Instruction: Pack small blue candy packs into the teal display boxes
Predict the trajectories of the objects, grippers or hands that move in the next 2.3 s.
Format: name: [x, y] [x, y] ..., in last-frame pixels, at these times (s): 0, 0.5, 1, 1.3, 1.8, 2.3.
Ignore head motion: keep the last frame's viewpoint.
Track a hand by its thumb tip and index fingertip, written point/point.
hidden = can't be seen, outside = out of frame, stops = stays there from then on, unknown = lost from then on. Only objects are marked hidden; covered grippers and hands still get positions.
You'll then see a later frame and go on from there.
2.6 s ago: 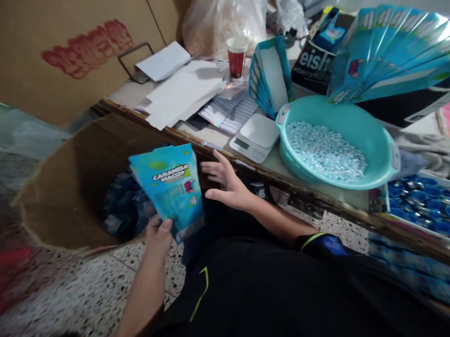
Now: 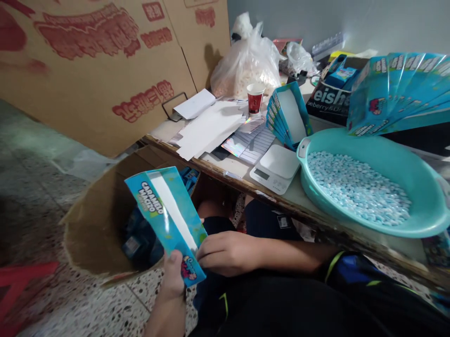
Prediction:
teal display box: [169, 223] [200, 192] [352, 13] [299, 92] [293, 101] [297, 99]
right hand: [203, 273]/[196, 270] [222, 253]/[219, 251] [305, 108]/[316, 118] [289, 124]/[294, 126] [286, 129]/[294, 137] [283, 130]/[293, 136]

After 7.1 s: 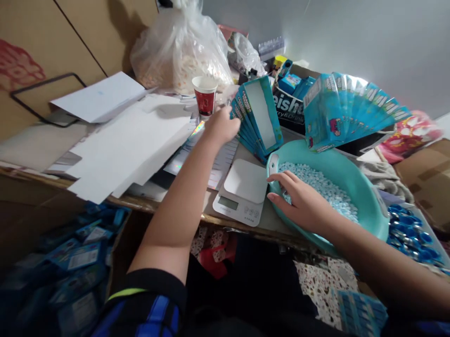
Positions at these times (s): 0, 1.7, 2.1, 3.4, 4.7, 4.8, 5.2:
teal display box: hidden [160, 140] [134, 126] [207, 322] [101, 298] [111, 257] [108, 267]
left hand: [233, 124]/[234, 111] [145, 150]/[141, 150] [91, 120]/[61, 139] outside/[185, 305] outside/[157, 315] outside unknown
right hand: [270, 194]/[266, 183] [274, 200]/[264, 184] [279, 195]/[272, 174] [228, 308]/[203, 282] outside outside outside

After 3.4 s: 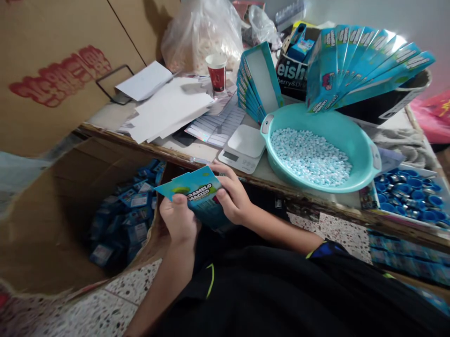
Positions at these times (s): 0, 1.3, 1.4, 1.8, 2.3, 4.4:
teal display box: [200, 198] [147, 178] [150, 159] [150, 172] [132, 204] [173, 205]
left hand: [179, 193]/[190, 193] [156, 208]/[176, 202] [163, 218]/[176, 214] unknown
right hand: [213, 193]/[201, 185] [190, 223]/[183, 223] [192, 231]/[186, 231] [192, 252]/[191, 252] [187, 234]/[189, 235] [195, 215]/[193, 200]

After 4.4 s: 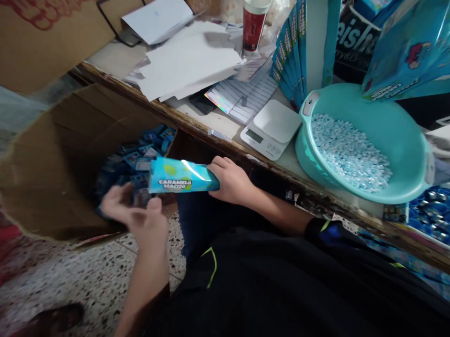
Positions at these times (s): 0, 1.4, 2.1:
teal display box: [183, 177] [211, 165] [220, 183]
left hand: [167, 195]/[132, 179] [202, 187]/[188, 162] [208, 166]/[203, 149]
right hand: [206, 192]/[205, 175] [218, 167]/[225, 133] [228, 164]/[231, 149]

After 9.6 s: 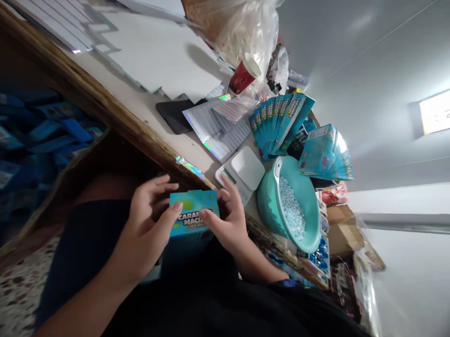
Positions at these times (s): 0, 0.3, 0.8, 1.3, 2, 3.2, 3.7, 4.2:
teal display box: [191, 225] [188, 243] [176, 224] [167, 211] [165, 208] [161, 207] [159, 202] hidden
left hand: [179, 202]/[179, 189] [189, 212]/[187, 223] unknown
right hand: [199, 214]/[211, 187] [233, 197]/[223, 174] [254, 138]/[254, 134] [253, 137]/[259, 133] [253, 141]/[260, 141] [258, 131]/[268, 124] [258, 129]/[266, 122] [263, 129]/[274, 117]

